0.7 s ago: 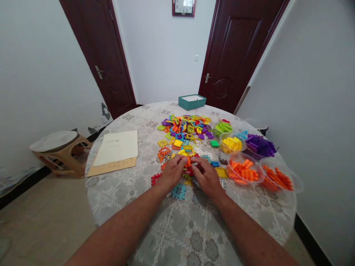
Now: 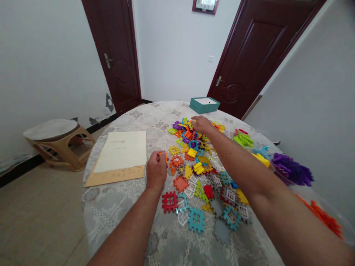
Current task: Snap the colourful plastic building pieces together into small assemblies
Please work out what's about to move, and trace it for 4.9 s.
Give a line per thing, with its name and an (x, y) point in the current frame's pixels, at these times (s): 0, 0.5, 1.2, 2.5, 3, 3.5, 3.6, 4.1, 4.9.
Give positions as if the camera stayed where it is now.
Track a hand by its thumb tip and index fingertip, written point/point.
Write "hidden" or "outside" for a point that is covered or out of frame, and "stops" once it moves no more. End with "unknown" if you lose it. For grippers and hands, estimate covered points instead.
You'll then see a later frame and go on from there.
orange ridged building piece: (163, 157) (161, 155) (166, 156) (172, 158) (169, 157) (164, 155) (162, 154) (162, 155) (178, 158)
orange ridged building piece: hidden hidden hidden (178, 146) (178, 146) (178, 146) (178, 146) (176, 145) (202, 163)
left hand: (164, 153)/(166, 155) (163, 153)/(165, 154) (168, 154)/(170, 155) (176, 157)/(176, 155) (173, 155)/(173, 154) (168, 153)/(169, 154) (166, 152)/(168, 154) (167, 152)/(167, 150) (183, 162)/(183, 154)
right hand: (191, 122)/(192, 119) (185, 131)/(189, 127) (189, 159)/(185, 155) (206, 191)/(208, 194) (192, 192)/(188, 183) (208, 180)/(207, 181) (204, 171)/(201, 170) (178, 146)/(174, 140) (206, 165)/(205, 161)

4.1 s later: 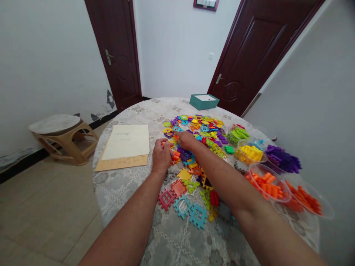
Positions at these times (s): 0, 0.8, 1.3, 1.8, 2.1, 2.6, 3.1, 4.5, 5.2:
orange ridged building piece: (163, 145) (178, 147) (185, 151) (191, 155) (191, 157) (184, 151) (184, 150) (179, 148) (183, 151)
orange ridged building piece: (176, 137) (200, 152) (216, 147) (202, 155) (196, 159) (187, 153) (186, 151) (181, 149) (185, 153)
left hand: (168, 142)/(168, 140) (183, 151)/(182, 144) (189, 156)/(188, 148) (190, 164)/(192, 150) (195, 163)/(195, 152) (187, 155)/(184, 145) (184, 156)/(184, 144) (181, 151)/(177, 142) (183, 156)/(182, 143)
right hand: (178, 138)/(174, 133) (203, 153)/(203, 150) (219, 149)/(218, 144) (205, 158)/(203, 149) (198, 163)/(195, 154) (217, 154)/(214, 146) (210, 156)/(207, 149) (214, 153)/(211, 149) (211, 157)/(210, 151)

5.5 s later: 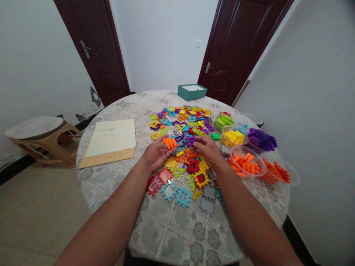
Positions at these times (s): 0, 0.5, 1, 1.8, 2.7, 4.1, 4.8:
orange ridged building piece: (169, 143) (171, 142) (170, 141) (168, 141) (174, 144) (185, 151) (188, 153)
orange ridged building piece: (171, 144) (173, 144) (172, 143) (170, 143) (176, 146) (188, 153) (191, 155)
purple ridged building piece: (190, 140) (192, 139) (201, 134) (273, 129) hidden hidden hidden
left hand: (169, 148)/(169, 134) (171, 146)/(172, 135) (171, 145)/(171, 139) (169, 145)/(170, 137) (177, 148)/(177, 138) (183, 151)/(186, 148) (188, 159)/(186, 151)
right hand: (193, 144)/(193, 140) (192, 142)/(191, 137) (201, 136)/(199, 132) (277, 130)/(275, 130) (232, 138)/(227, 136) (194, 156)/(191, 150) (188, 159)/(187, 150)

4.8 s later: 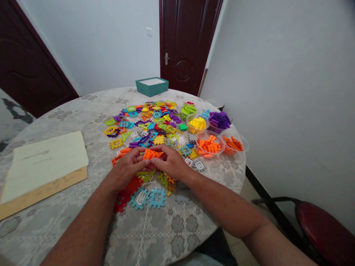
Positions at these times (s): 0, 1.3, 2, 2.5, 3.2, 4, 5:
orange ridged building piece: (151, 154) (208, 136) hidden hidden hidden hidden hidden
orange ridged building piece: (155, 155) (210, 136) hidden hidden hidden hidden hidden
yellow ridged building piece: (172, 160) (172, 160) (166, 160) (169, 152) (156, 152) (140, 154) (117, 153)
yellow square frame piece: (171, 175) (171, 175) (171, 175) (171, 175) (171, 175) (169, 153) (120, 149)
left hand: (151, 161)/(150, 153) (126, 150)/(124, 144) (141, 161)/(142, 150) (130, 153)/(131, 150) (152, 162)/(153, 151) (143, 159)/(145, 147) (117, 150)/(119, 144)
right hand: (152, 161)/(150, 151) (208, 135)/(209, 130) (164, 164)/(161, 156) (171, 151)/(168, 146) (157, 158)/(158, 148) (173, 156)/(174, 157) (165, 148)/(161, 146)

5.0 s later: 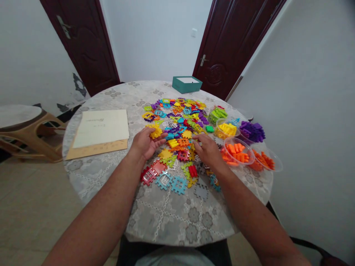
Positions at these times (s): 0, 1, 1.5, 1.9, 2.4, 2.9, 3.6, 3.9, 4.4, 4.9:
yellow ridged building piece: (155, 134) (162, 136) hidden hidden hidden hidden hidden hidden hidden hidden
yellow square frame piece: (156, 132) (163, 134) hidden hidden hidden hidden hidden hidden hidden hidden
yellow flat square tile: (187, 134) (184, 125) (160, 133) (149, 130) (150, 131) (153, 132) (161, 136) (153, 132) (153, 134) (145, 131)
yellow flat square tile: (165, 155) (165, 155) (165, 155) (165, 155) (164, 155) (175, 140) (163, 135) (153, 132) (153, 133) (145, 129)
left hand: (157, 131)/(158, 127) (160, 127)/(164, 127) (160, 132)/(160, 126) (148, 129)/(147, 124) (149, 130)/(148, 124) (152, 130)/(152, 124) (163, 134)/(161, 128) (153, 131)/(150, 125) (152, 131)/(148, 125) (143, 128)/(140, 123)
right hand: (195, 142)/(191, 139) (187, 129)/(185, 126) (173, 140)/(171, 132) (169, 153)/(168, 155) (168, 159)/(160, 152) (179, 140)/(179, 140) (175, 138)/(173, 134) (174, 146)/(174, 144) (173, 146)/(173, 145) (173, 147)/(174, 147)

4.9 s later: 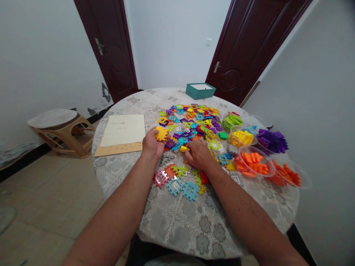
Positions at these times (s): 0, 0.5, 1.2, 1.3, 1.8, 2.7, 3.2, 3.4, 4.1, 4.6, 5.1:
yellow flat square tile: (161, 134) (178, 140) (184, 143) (184, 143) (189, 141) (241, 133) (240, 133) (240, 134) hidden hidden hidden
yellow flat square tile: (161, 133) (178, 138) (185, 142) (185, 142) (190, 140) (240, 132) (239, 132) (239, 133) hidden hidden hidden
yellow ridged building piece: (184, 149) (183, 143) (185, 139) (185, 139) (188, 137) (238, 131) (238, 131) (237, 132) hidden hidden hidden
yellow square frame piece: (163, 120) (163, 120) (163, 120) (163, 120) (163, 120) (163, 120) (163, 120) (163, 120) (163, 120) (160, 120) (175, 121)
left hand: (159, 132)/(157, 127) (183, 139)/(181, 133) (189, 139)/(189, 134) (189, 139)/(188, 133) (189, 140)/(190, 134) (180, 135)/(178, 130) (170, 131)/(168, 126) (162, 131)/(160, 126) (157, 133)/(157, 130) stops
right hand: (186, 151)/(187, 152) (189, 141)/(186, 141) (185, 144)/(183, 136) (184, 146)/(182, 137) (188, 145)/(186, 135) (238, 126)/(242, 128) (242, 126)/(245, 128) (245, 126)/(246, 127) (173, 129)/(167, 126) (164, 125)/(160, 121) (179, 118)/(177, 122)

